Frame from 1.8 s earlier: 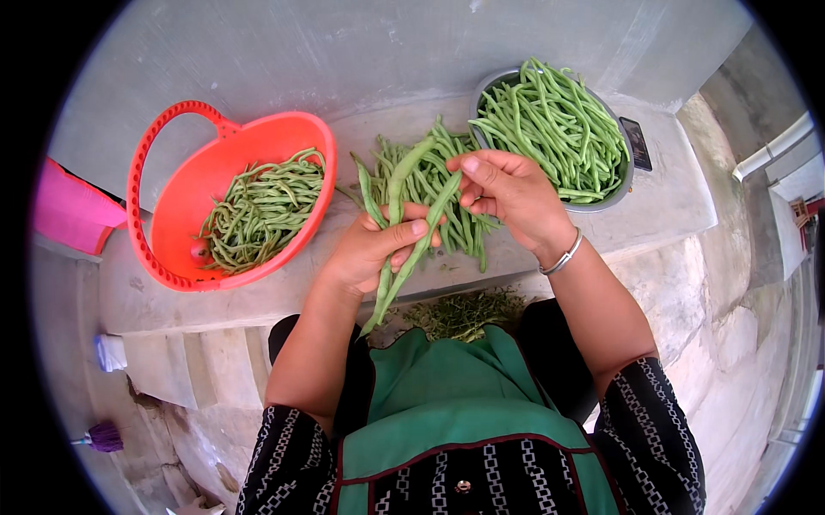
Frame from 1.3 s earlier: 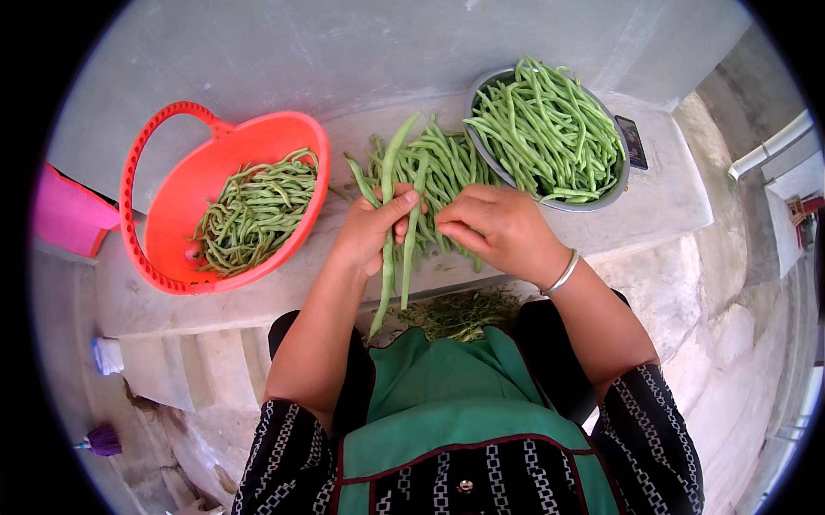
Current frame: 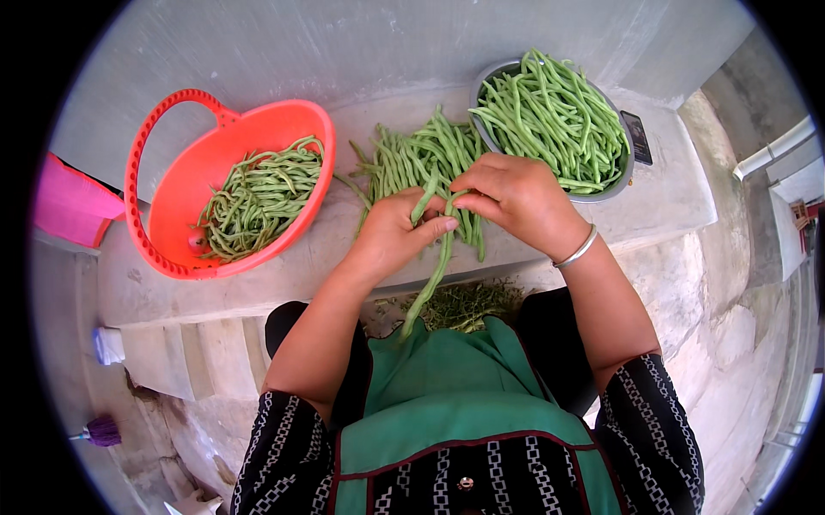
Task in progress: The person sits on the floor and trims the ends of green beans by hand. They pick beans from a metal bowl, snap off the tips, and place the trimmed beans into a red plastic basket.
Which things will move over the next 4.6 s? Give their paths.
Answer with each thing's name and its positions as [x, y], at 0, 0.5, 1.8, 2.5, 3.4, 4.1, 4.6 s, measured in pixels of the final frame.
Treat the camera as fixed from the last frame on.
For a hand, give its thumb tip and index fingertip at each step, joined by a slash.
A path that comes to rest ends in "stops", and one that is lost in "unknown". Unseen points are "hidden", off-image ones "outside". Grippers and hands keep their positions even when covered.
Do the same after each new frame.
long curved green bean: [441, 261] [443, 239] [333, 168] [429, 220] [450, 165] hidden hidden
slender green bean: [423, 206] [412, 224] [258, 194] [378, 274] [371, 209] [424, 183] [352, 171]
left hand: [450, 225]/[443, 215] [445, 236]/[444, 218] [245, 150]/[257, 155] [422, 213]/[420, 189] [387, 166]/[401, 175] [415, 192]/[417, 187] [301, 143]/[318, 134]
right hand: [466, 203]/[465, 191] [456, 199]/[451, 208] [423, 228]/[422, 233] [435, 235]/[438, 250] [463, 161]/[464, 151] [443, 181]/[439, 174] [451, 259]/[444, 249]

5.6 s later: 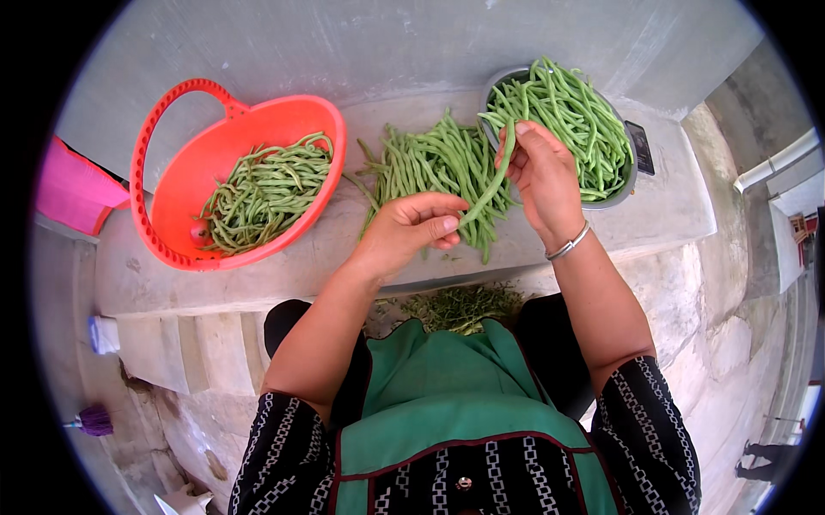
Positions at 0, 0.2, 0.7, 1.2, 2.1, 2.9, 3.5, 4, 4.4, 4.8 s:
slender green bean: [492, 188] [458, 145] hidden hidden hidden hidden hidden hidden hidden hidden
pale split bean pod: hidden hidden hidden hidden [372, 173] [454, 200] [445, 182] [451, 202] [448, 181] [449, 190]
left hand: [447, 214]/[454, 207] [435, 191]/[441, 183] [411, 187]/[413, 178] [241, 163]/[242, 153] [361, 155]/[365, 154] [445, 183]/[444, 183] [444, 190]/[443, 189] [438, 184]/[440, 180] [446, 192]/[442, 182] [444, 192]/[443, 181]
right hand: [519, 128]/[503, 135] [482, 158]/[468, 170] [424, 209]/[425, 209] [295, 175]/[302, 175] [370, 174]/[375, 180] [458, 185]/[460, 183] [453, 185]/[454, 183] stops

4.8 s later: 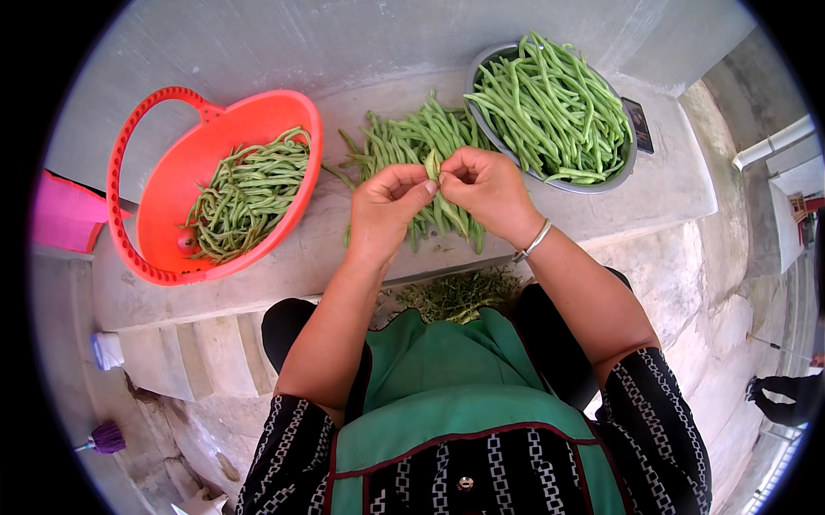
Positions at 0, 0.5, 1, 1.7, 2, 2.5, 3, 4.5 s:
pale split bean pod: [436, 180] [437, 194] [432, 177] [437, 165] [438, 164] [438, 177] [436, 174] [419, 188]
left hand: [430, 184]/[428, 172] [430, 179]/[429, 171] [425, 176]/[425, 168] [431, 182]/[431, 182] [436, 181]/[436, 179] [431, 182]/[432, 180] [432, 184]/[429, 179] [443, 194]/[440, 193]
right hand: [442, 178]/[441, 179] [443, 174]/[439, 172] [437, 183]/[436, 173] [441, 183]/[446, 178] [444, 178]/[444, 176] [446, 182]/[443, 177] [445, 188]/[448, 186] [448, 200]/[446, 198]

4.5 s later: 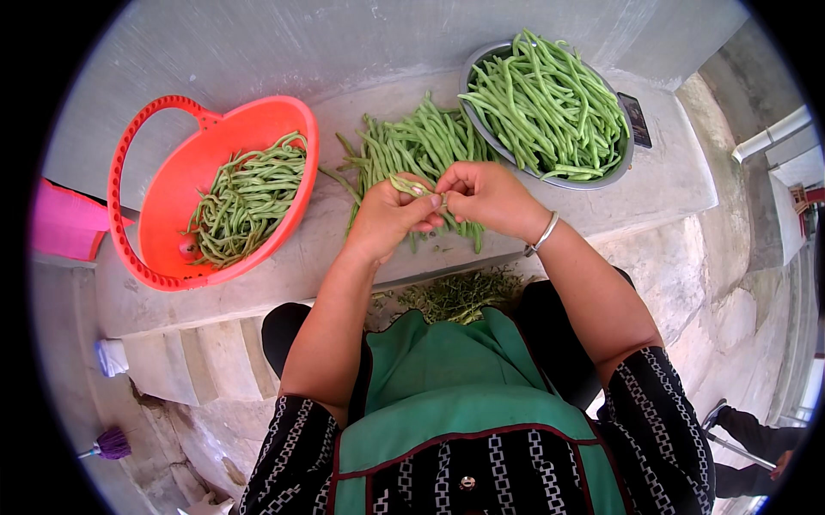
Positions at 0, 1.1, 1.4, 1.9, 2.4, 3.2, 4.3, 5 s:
pale split bean pod: [415, 189] [443, 192] [443, 199] [443, 194] [445, 187] hidden hidden hidden
left hand: [439, 194]/[436, 193] [445, 191]/[457, 201] [441, 202]/[454, 204] [437, 213]/[448, 210] [441, 210]/[449, 213] [460, 142]/[482, 150] [301, 158]/[318, 146] [178, 188]/[187, 173]
right hand: [444, 200]/[443, 198] [448, 178]/[446, 183] [448, 180]/[448, 185] [450, 176]/[449, 175] [451, 169]/[453, 167] [487, 263]/[486, 260] [359, 216]/[359, 210] [278, 194]/[280, 187]

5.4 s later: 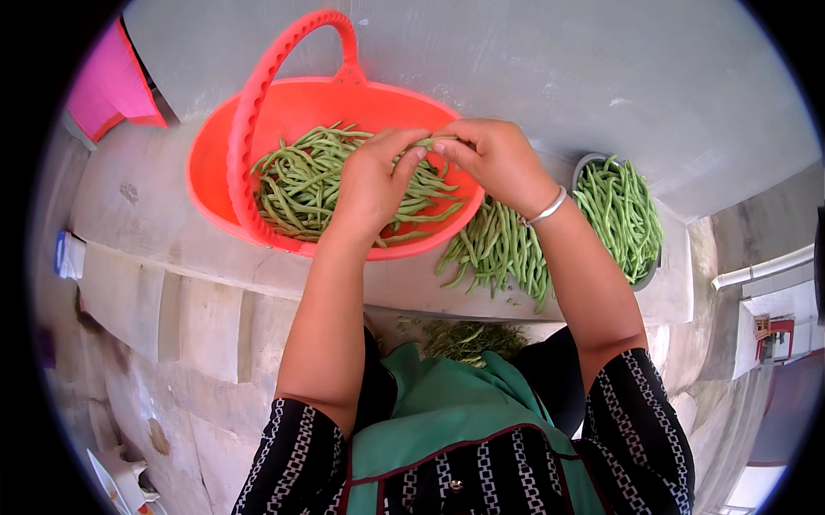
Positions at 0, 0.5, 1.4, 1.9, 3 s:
green bean: [436, 142] [570, 247] [532, 197] [584, 255] hidden
left hand: [420, 153]/[419, 132] [552, 244]/[558, 231] [505, 156]/[503, 155] [574, 251]/[584, 239] [525, 195]/[519, 178]
right hand: [442, 151]/[440, 146] [586, 253]/[590, 249] [553, 273]/[543, 262] [589, 262]/[592, 263] [553, 288]/[558, 284]

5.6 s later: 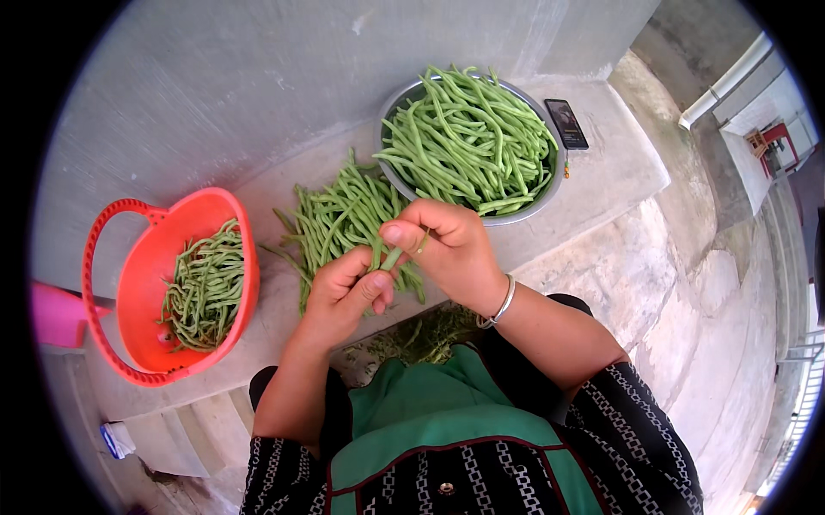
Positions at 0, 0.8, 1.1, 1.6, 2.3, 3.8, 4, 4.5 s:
small bunch of green beans: [384, 257] [349, 259] [339, 248] [281, 264] [288, 253] [351, 307] [328, 296] [305, 259]
left hand: [384, 273]/[388, 278] [346, 266]/[351, 263] [343, 249]/[357, 250] [241, 226]/[256, 220] [240, 229]/[250, 218] [356, 277]/[372, 288] [318, 245]/[338, 252] [295, 208]/[293, 201]
right hand: [385, 231]/[396, 247] [385, 245]/[378, 236] [360, 229]/[354, 226] [359, 278]/[358, 271] [348, 258]/[343, 237] [361, 256]/[360, 252] [365, 247]/[364, 242] [363, 276]/[361, 272]

